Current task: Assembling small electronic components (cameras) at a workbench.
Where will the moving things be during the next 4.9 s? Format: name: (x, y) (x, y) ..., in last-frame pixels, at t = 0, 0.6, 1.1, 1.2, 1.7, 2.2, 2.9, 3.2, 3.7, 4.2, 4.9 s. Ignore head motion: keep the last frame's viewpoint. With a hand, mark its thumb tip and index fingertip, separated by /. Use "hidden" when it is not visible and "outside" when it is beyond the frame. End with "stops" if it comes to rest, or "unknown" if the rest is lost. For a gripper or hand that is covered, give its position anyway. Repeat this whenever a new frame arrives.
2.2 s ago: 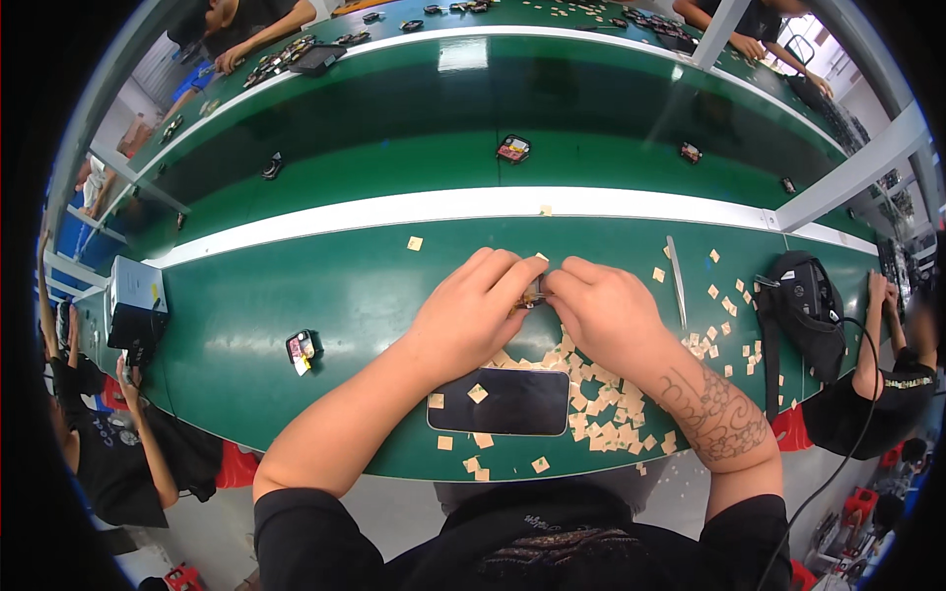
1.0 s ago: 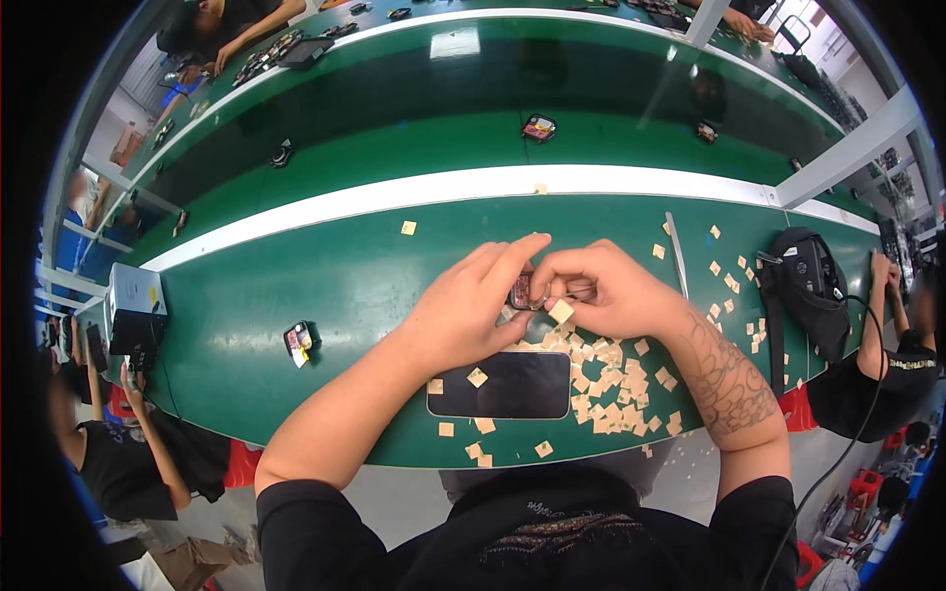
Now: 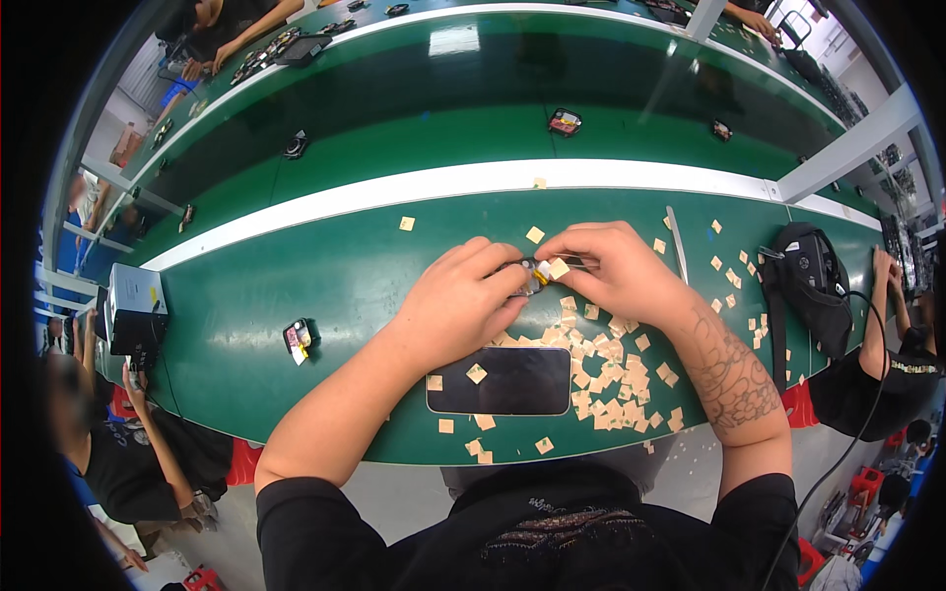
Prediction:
small black camera module: (532, 276) (520, 284) (519, 285) (517, 286) (553, 285) (544, 212) (542, 115) stops
small black camera module: (296, 145) (296, 145) (296, 145) (296, 145) (296, 145) (296, 145) (356, 121) (409, 124) (524, 245) (534, 271) (529, 265)
metal tweezers: (576, 262) (557, 271) (557, 269) (557, 270) (545, 247) (528, 235) (526, 237) (526, 238) (525, 240) (530, 263) (536, 261)
left hand: (517, 303)/(523, 280) (519, 299)/(517, 276) (522, 301)/(515, 267) (522, 300)/(518, 268) (516, 300)/(513, 260) (469, 212)/(462, 192) (362, 132)/(355, 96) (406, 136)/(404, 101) (479, 262)/(504, 210) (500, 279)/(532, 230) (505, 284)/(525, 234)
right hand: (563, 277)/(540, 257) (547, 277)/(527, 257) (539, 282)/(531, 265) (541, 281)/(533, 265) (530, 261)/(531, 239) (515, 253)/(516, 231) (523, 256)/(520, 253) (532, 247)/(526, 240) (541, 249)/(531, 239) (544, 262)/(542, 252) (545, 263)/(545, 255)

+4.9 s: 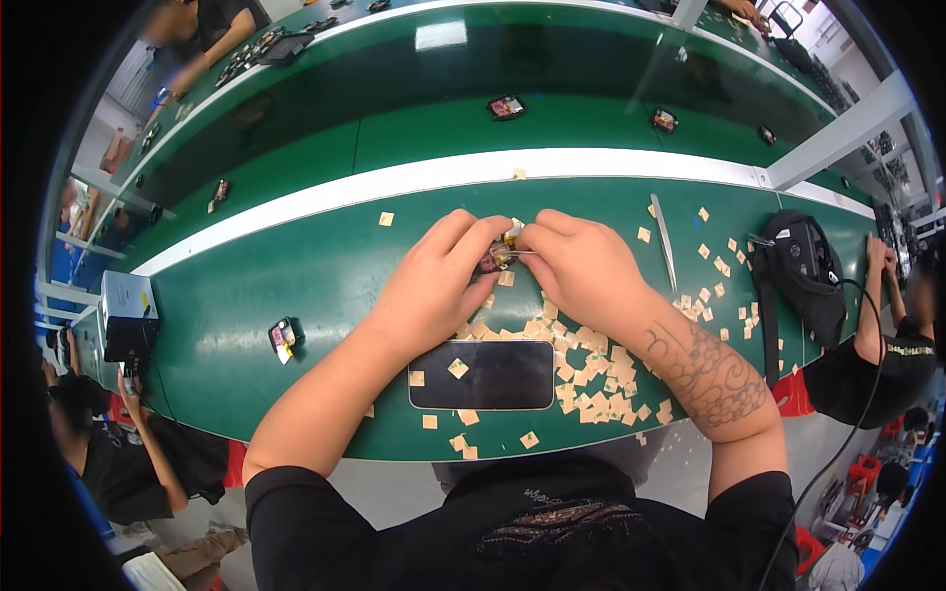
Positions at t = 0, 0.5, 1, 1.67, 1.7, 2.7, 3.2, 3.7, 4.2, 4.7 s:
small black camera module: (495, 257) (498, 255) (500, 263) (505, 265) (505, 265) (495, 263) (490, 267) (572, 258) (428, 121) (393, 108)
small black camera module: (220, 192) (220, 192) (220, 192) (220, 192) (220, 192) (220, 192) (220, 192) (220, 192) (220, 192) (283, 157)
metal tweezers: (517, 253) (548, 235) (541, 245) (552, 250) (552, 250) (542, 253) (531, 259) (511, 249) (523, 192) (523, 230)
left hand: (486, 277)/(505, 226) (491, 275)/(501, 222) (495, 282)/(499, 240) (499, 284)/(504, 260) (499, 284)/(503, 260) (498, 286)/(494, 253) (501, 287)/(493, 251) (484, 271)/(475, 241) (385, 124)/(373, 122) (287, 168)/(282, 143)
right hand: (527, 255)/(526, 246) (527, 241)/(524, 223) (527, 253)/(519, 237) (535, 261)/(518, 245) (535, 261)/(518, 244) (526, 262)/(514, 247) (524, 261)/(511, 249) (500, 257)/(499, 234) (523, 210)/(522, 195) (509, 227)/(513, 229)

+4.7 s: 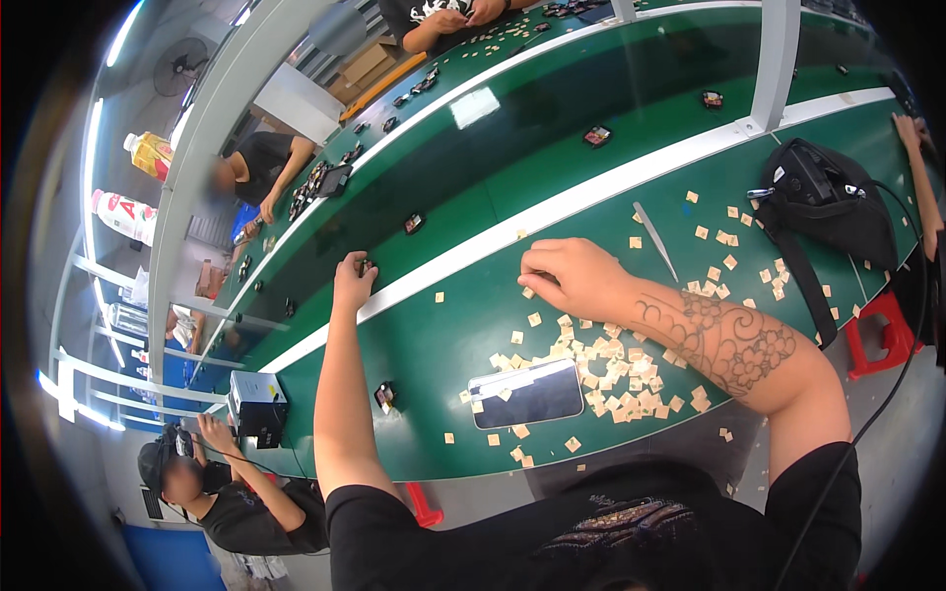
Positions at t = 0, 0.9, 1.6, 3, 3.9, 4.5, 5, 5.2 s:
small black camera module: (364, 267) (514, 292) (525, 296) (526, 301) (529, 296) (525, 301) stops
metal tweezers: (541, 275) (543, 281) hidden (562, 278) (574, 267) (559, 287) (564, 281) (564, 280)
left hand: (376, 271)/(365, 253) (522, 312)/(511, 253) (541, 314)/(534, 279) (539, 319)/(529, 291) (538, 316)/(538, 298) (538, 317)/(532, 297) (538, 317)/(525, 291) (540, 317)/(526, 291)
right hand: (528, 276)/(534, 276) (556, 279)/(544, 273) (570, 292)/(565, 289) (559, 285)/(551, 276) (565, 278)/(548, 271) (555, 290)/(542, 283) stops

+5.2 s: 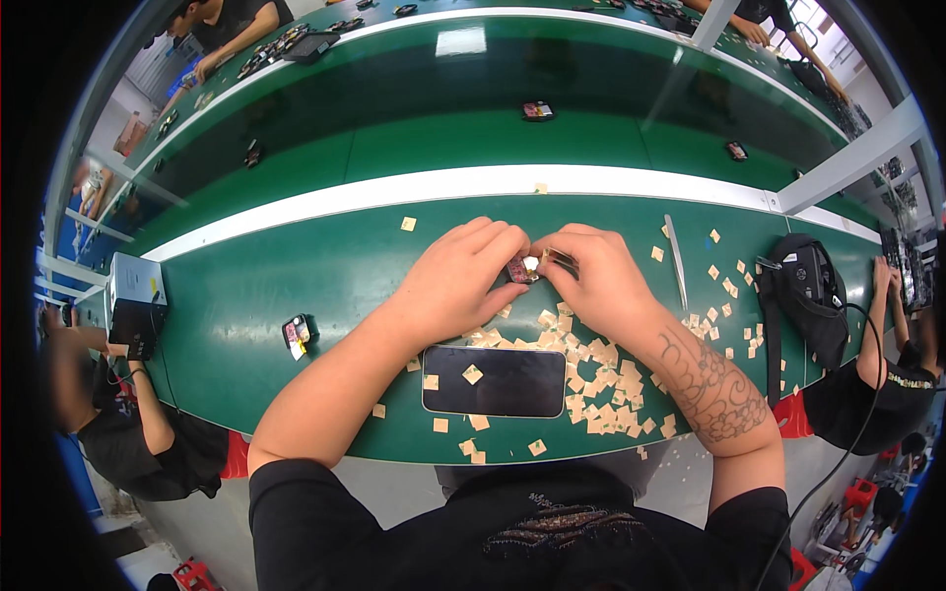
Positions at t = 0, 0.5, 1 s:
small black camera module: (523, 269) (528, 265) (463, 168)
metal tweezers: (560, 259) (561, 256) (566, 231)
left hand: (517, 290)/(518, 256) (522, 286)/(525, 255) (456, 176)/(444, 162)
right hand: (544, 264)/(536, 253) (547, 260)/(541, 241) (553, 242)/(552, 222)

